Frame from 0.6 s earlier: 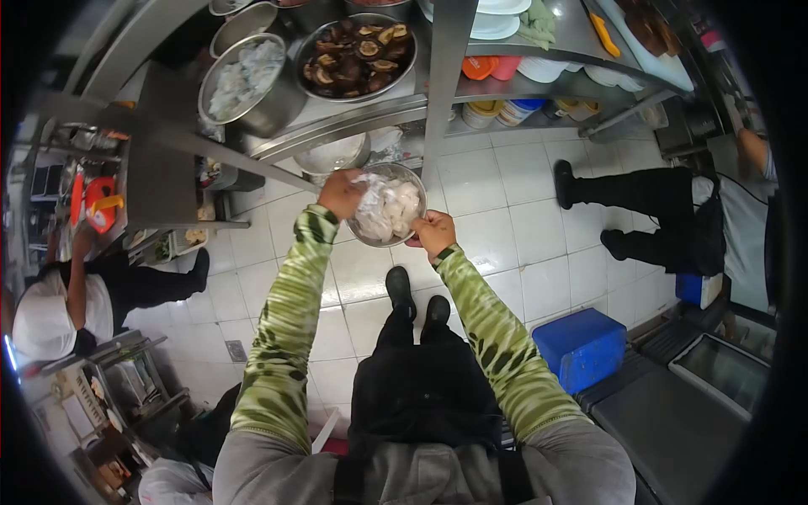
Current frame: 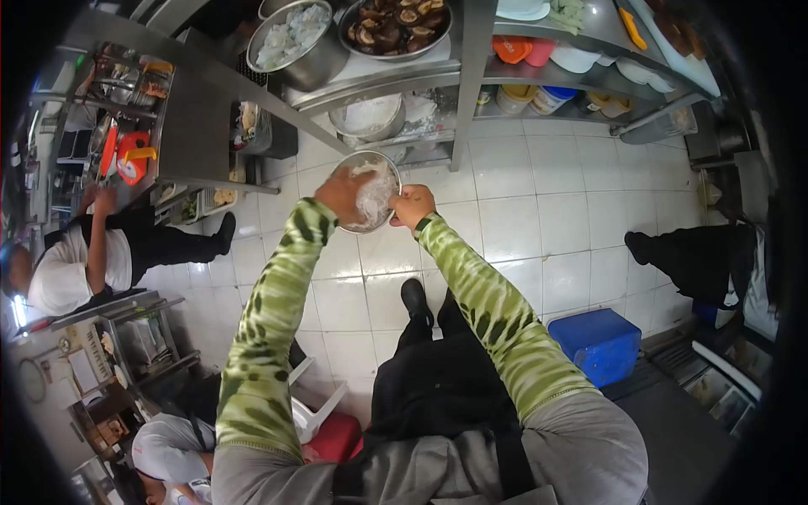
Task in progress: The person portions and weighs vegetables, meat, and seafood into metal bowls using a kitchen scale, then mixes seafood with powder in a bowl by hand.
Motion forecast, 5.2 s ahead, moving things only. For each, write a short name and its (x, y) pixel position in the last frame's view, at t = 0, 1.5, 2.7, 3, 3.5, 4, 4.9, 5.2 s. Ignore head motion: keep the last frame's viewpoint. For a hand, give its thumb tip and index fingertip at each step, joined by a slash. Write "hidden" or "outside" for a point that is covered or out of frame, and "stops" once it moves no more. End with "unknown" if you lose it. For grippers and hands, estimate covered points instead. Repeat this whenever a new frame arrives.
round metal mixing bowl: (365, 192) (385, 199) (364, 204) (371, 201) (333, 215) (278, 228) (198, 250) (164, 260)
pale raw seafood pieces: (372, 196) (388, 202) (377, 213) (372, 204) (336, 215) (271, 242) (187, 257) (180, 254)
left hand: (358, 212)/(367, 174) (377, 212)/(372, 172) (366, 218)/(391, 187) (361, 206)/(365, 176) (313, 212)/(314, 194) (265, 254)/(269, 201) (177, 260)/(173, 228) (175, 249)/(175, 225)
right hand: (391, 199)/(393, 208) (412, 208)/(414, 215) (395, 206)/(399, 214) (401, 208)/(399, 214) (363, 216)/(364, 220) (311, 225)/(313, 232) (217, 241)/(222, 244) (177, 256)/(181, 255)

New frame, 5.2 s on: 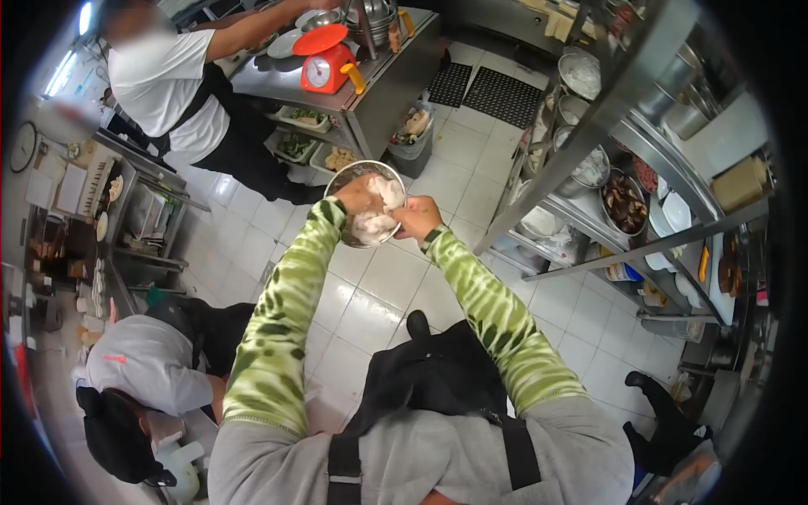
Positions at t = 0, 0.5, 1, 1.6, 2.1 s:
round metal mixing bowl: (366, 203) (352, 159) (304, 106) (258, 67) (219, 137)
pale raw seafood pieces: (376, 210) (357, 162) (312, 114) (263, 68) (224, 134)
left hand: (380, 203)/(388, 181) (346, 161)/(350, 137) (305, 110)/(310, 95) (252, 75)/(259, 66) (215, 153)/(219, 148)
right hand: (391, 214)/(390, 216) (377, 161)/(375, 165) (327, 106)/(324, 110) (277, 64)/(276, 68) (235, 129)/(236, 133)

